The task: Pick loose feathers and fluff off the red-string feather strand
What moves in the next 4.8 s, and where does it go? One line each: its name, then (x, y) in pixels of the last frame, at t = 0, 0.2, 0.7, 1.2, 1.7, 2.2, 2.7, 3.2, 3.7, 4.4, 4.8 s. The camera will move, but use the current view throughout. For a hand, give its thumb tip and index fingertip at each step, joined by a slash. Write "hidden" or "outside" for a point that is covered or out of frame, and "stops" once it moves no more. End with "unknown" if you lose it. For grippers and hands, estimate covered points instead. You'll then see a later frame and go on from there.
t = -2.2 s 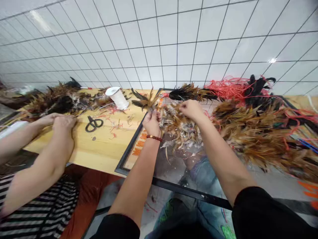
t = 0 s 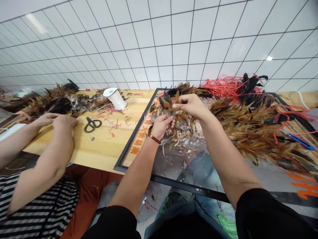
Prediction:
small bunch of brown and black feathers: (168, 105) (150, 102) (138, 103) (136, 104) (146, 102) (162, 108) (161, 106) (167, 104) (167, 107) (166, 109) (179, 112)
left hand: (175, 115)/(173, 118) (162, 107)/(161, 110) (149, 105)/(150, 109) (146, 107)/(149, 111) (157, 107)/(158, 109) (172, 115)/(171, 116) (171, 111)/(170, 114) (175, 112)/(174, 116) (175, 118)/(176, 119) (175, 113)/(175, 116) (184, 124)/(182, 128)
right hand: (172, 106)/(179, 108) (181, 94)/(183, 97) (181, 113)/(179, 115) (179, 107)/(175, 105) (174, 96)/(179, 98) (176, 100)/(180, 103) (176, 104)/(181, 104) (174, 107)/(179, 108) (174, 114)/(176, 116) (172, 121)/(173, 106) (179, 123)/(182, 125)

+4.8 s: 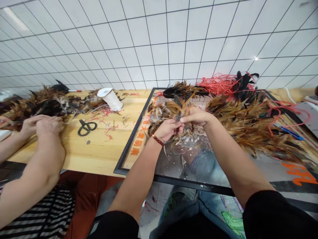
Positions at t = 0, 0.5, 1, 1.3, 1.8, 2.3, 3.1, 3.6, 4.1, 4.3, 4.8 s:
small bunch of brown and black feathers: (179, 110) (176, 106) (163, 105) (154, 102) (154, 102) (161, 102) (185, 111) (185, 114) (187, 120) (190, 120) (191, 119)
left hand: (185, 122)/(182, 126) (182, 118)/(181, 120) (175, 111)/(175, 115) (164, 107)/(165, 111) (163, 108)/(165, 111) (169, 109)/(169, 112) (191, 122)/(189, 126) (188, 126)/(186, 131) (189, 131)/(188, 135) (192, 124)/(191, 125) (195, 122)/(196, 122)
right hand: (180, 121)/(182, 123) (172, 115)/(177, 115) (174, 116)/(171, 98) (187, 111)/(186, 105) (205, 123)/(203, 122) (207, 121)/(205, 121) (198, 123)/(195, 123) (188, 133)/(182, 124) (193, 129)/(191, 127) (196, 125)/(193, 125) (192, 122)/(189, 126)

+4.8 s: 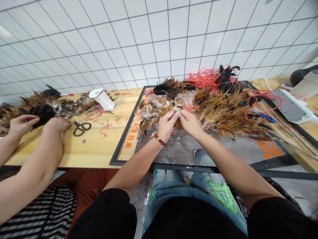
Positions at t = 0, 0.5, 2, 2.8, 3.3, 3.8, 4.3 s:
small bunch of brown and black feathers: (176, 112) (166, 114) (175, 118) (175, 120) (175, 116) (166, 117) (170, 117)
short red string: hidden (185, 103) (175, 112) (175, 111) (174, 110) (167, 109) (168, 108)
left hand: (180, 113)/(180, 114) (166, 104)/(166, 109) (178, 112)/(176, 116) (175, 115)/(175, 119) (174, 110)/(175, 119) (165, 105)/(167, 111) (166, 108)/(167, 114)
right hand: (178, 114)/(176, 118) (189, 105)/(186, 99) (179, 113)/(181, 118) (179, 117)/(180, 120) (175, 106)/(174, 108) (166, 113)/(171, 115) (168, 108)/(173, 108)

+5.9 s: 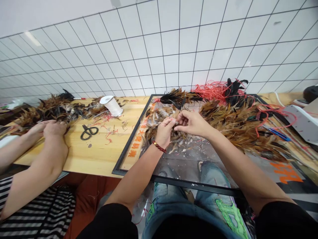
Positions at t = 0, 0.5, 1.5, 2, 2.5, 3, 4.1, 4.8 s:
right hand: (175, 127)/(178, 123) (176, 122)/(178, 126) (180, 117)/(180, 119) (183, 117)/(181, 118) (180, 119)/(177, 120) stops

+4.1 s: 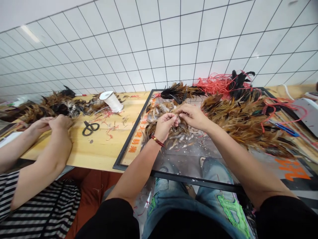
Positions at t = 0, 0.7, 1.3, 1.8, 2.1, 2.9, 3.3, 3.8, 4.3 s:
small bunch of brown and black feathers: (179, 121) (180, 123) (178, 123) (174, 123) (174, 122) (186, 112) (182, 119) (176, 125) (176, 105)
left hand: (180, 117)/(176, 118) (182, 117)/(176, 118) (180, 119)/(172, 116) (175, 116)/(169, 114) (172, 114)/(168, 114) (174, 113)/(166, 108) (177, 113)/(179, 116) (172, 109)/(180, 119) (180, 116)/(177, 121)
right hand: (181, 115)/(175, 115) (180, 116)/(178, 117) (181, 120)/(173, 115) (176, 119)/(175, 120) (175, 114)/(173, 112) (190, 104)/(189, 106) (181, 109)/(178, 108) (181, 119)/(173, 119) (176, 118)/(180, 122)

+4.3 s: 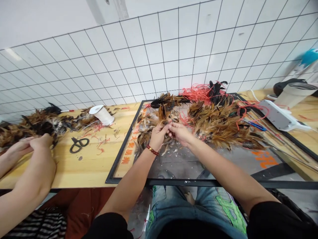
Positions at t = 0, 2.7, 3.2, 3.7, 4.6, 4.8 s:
loose brown feather: hidden hidden (140, 144) (147, 128) (169, 96) (166, 97)
left hand: (168, 124)/(167, 128) (163, 127)/(167, 125) (140, 144)/(134, 151) (148, 125)/(143, 130) (168, 95)/(171, 99) (162, 93)/(168, 96)

